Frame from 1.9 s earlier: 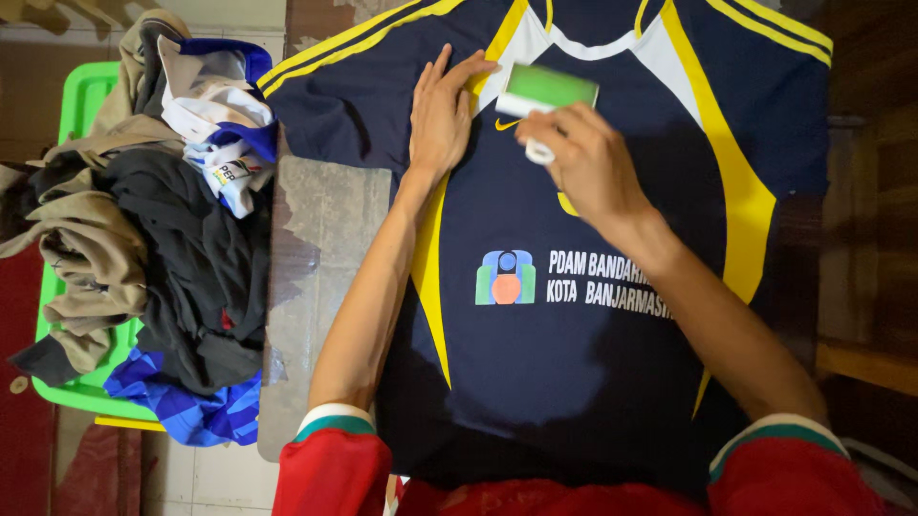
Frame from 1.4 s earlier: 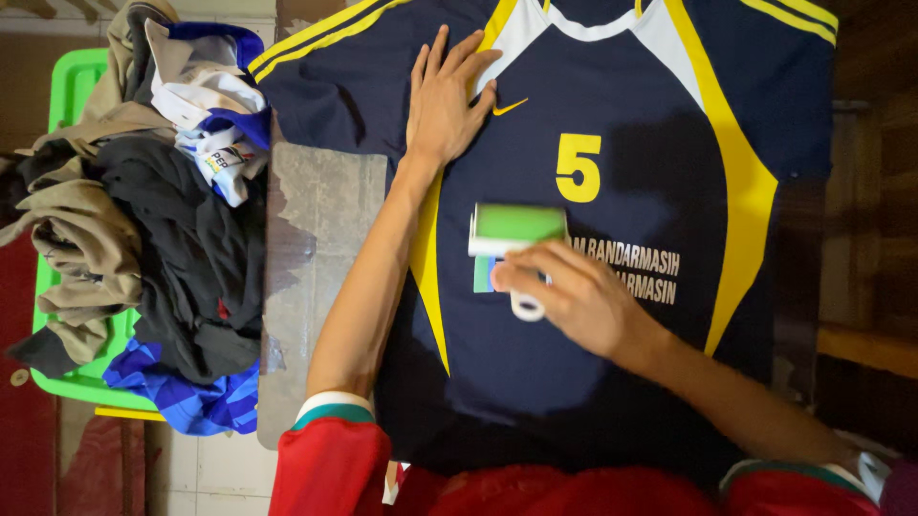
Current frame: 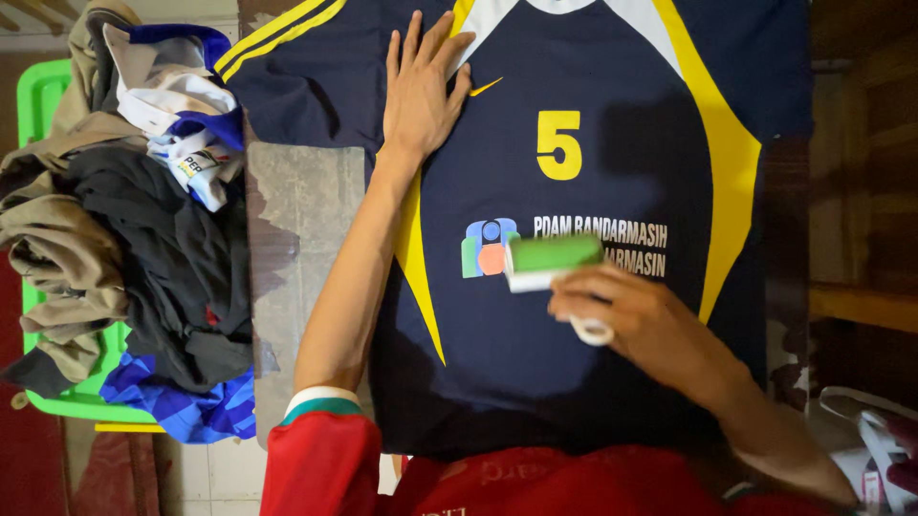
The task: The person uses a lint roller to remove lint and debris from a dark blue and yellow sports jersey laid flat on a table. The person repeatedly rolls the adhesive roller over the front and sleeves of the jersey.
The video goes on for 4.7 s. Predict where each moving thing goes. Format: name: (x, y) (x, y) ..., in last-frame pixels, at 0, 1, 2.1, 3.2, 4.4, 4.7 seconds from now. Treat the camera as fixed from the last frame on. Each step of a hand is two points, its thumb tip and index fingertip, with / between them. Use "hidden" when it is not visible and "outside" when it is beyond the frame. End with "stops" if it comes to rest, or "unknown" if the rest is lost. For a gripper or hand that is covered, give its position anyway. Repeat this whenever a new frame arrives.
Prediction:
green and white lint roller: (556, 268) (578, 234) (591, 97) (677, 174) (646, 88) (647, 144)
left hand: (464, 71)/(467, 35) (462, 72)/(468, 37) (498, 76)/(497, 31) (498, 76)/(499, 34) (521, 106)/(526, 63) (554, 145)/(571, 95)
right hand: (570, 325)/(553, 308) (597, 287)/(571, 270) (594, 143)/(605, 126) (687, 210)/(694, 203) (642, 95)/(654, 111) (634, 171)/(650, 169)

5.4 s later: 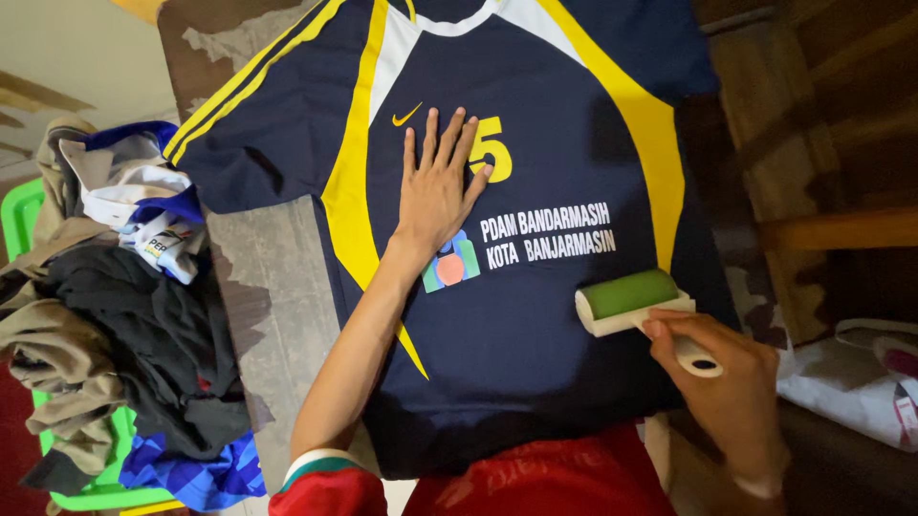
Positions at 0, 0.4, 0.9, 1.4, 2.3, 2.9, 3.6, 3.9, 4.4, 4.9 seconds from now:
green and white lint roller: (638, 310) (603, 197) (573, 90) (672, 135) (389, 188) (389, 173) (397, 65) (399, 42) (391, 67) (391, 69)
dark blue and yellow jersey: (496, 186) (496, 186) (487, 181) (563, 211) (533, 216) stops
left hand: (489, 169)/(471, 120) (485, 167)/(469, 116) (480, 165)/(464, 111) (564, 202)/(555, 149) (366, 202)/(343, 155) (341, 191)/(332, 147) (355, 167)/(330, 123) stops
right hand: (649, 329)/(654, 312) (615, 209)/(620, 201) (637, 92)/(634, 91) (740, 144)/(738, 140) (410, 232)/(385, 218) (407, 223)/(379, 207) (408, 116)/(381, 102) (408, 89)/(382, 75) (396, 118)/(373, 102) (381, 125)/(368, 108)

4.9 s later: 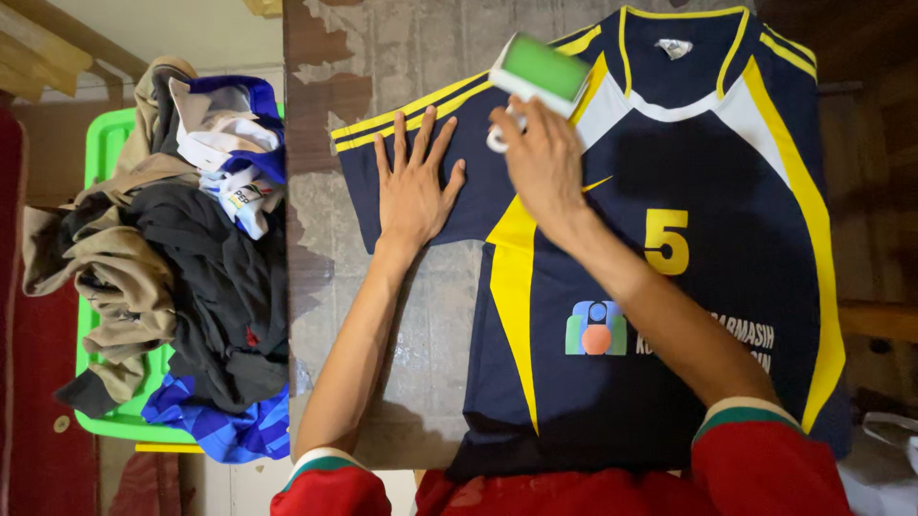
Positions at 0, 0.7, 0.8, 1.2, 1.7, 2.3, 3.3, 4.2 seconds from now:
green and white lint roller: (536, 82) (547, 78) (560, 79) (627, 34) (614, 18) (525, 49) (373, 134) (413, 135)
left hand: (462, 166)/(451, 118) (380, 191)/(358, 149) (374, 192)/(353, 149) (369, 191)/(341, 149) (370, 193)/(341, 150) (360, 192)/(332, 150) (330, 187)/(319, 150) (348, 189)/(345, 156)
right hand: (507, 134)/(500, 114) (553, 93)/(568, 81) (585, 68)/(603, 60) outside outside (558, 18)/outside (403, 118)/(411, 92) (433, 103)/(441, 72)

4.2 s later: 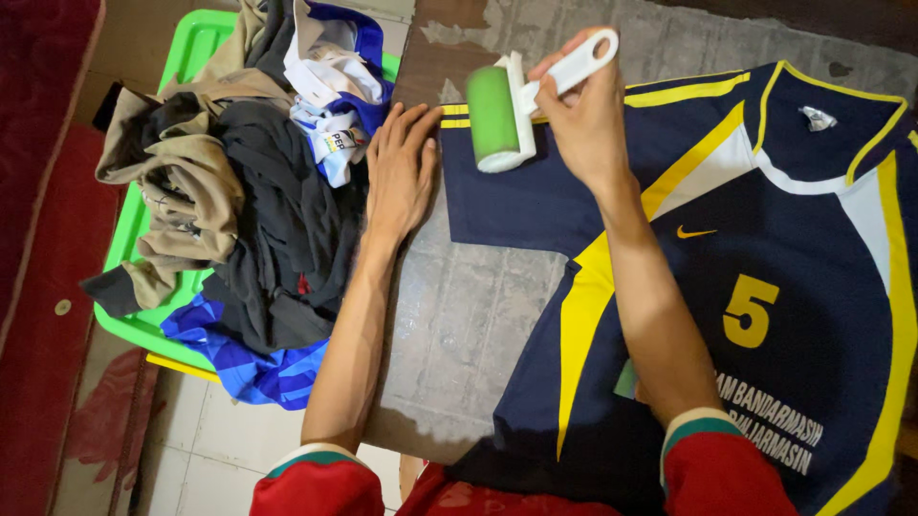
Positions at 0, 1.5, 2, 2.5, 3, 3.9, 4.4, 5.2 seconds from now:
green and white lint roller: (516, 106) (464, 184) (485, 189) (497, 142) (675, 108) (504, 189) (576, 180) (591, 192)
left hand: (431, 143)/(437, 109) (412, 164)/(432, 119) (419, 156)/(431, 117) (445, 162)/(435, 115) (452, 171)/(443, 121) (442, 155)/(443, 116) (442, 158)/(440, 116) (433, 151)/(441, 114)
right hand: (548, 79)/(570, 48) (483, 168)/(498, 143) (505, 183)/(521, 159) (528, 128)/(546, 101) (713, 87)/(736, 66) (533, 180)/(558, 161) (614, 171)/(640, 160) (621, 183)/(650, 160)

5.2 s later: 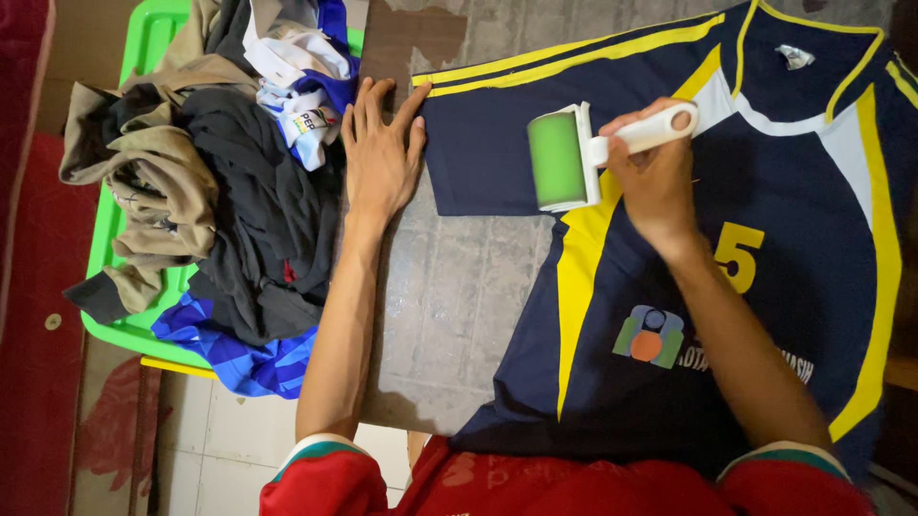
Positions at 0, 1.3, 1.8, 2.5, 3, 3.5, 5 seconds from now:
green and white lint roller: (582, 153) hidden (486, 84) (736, 32) (787, 137) (736, 187) outside
dark blue and yellow jersey: (720, 284) (720, 284) (720, 284) (720, 284) (766, 300) (746, 315) (723, 258)
left hand: (419, 123)/(424, 84) (490, 168)/(494, 124) (438, 133)/(426, 85) (442, 135)/(424, 83) (481, 132)/(479, 78) (614, 202)/(625, 152) (749, 129)/(791, 94)

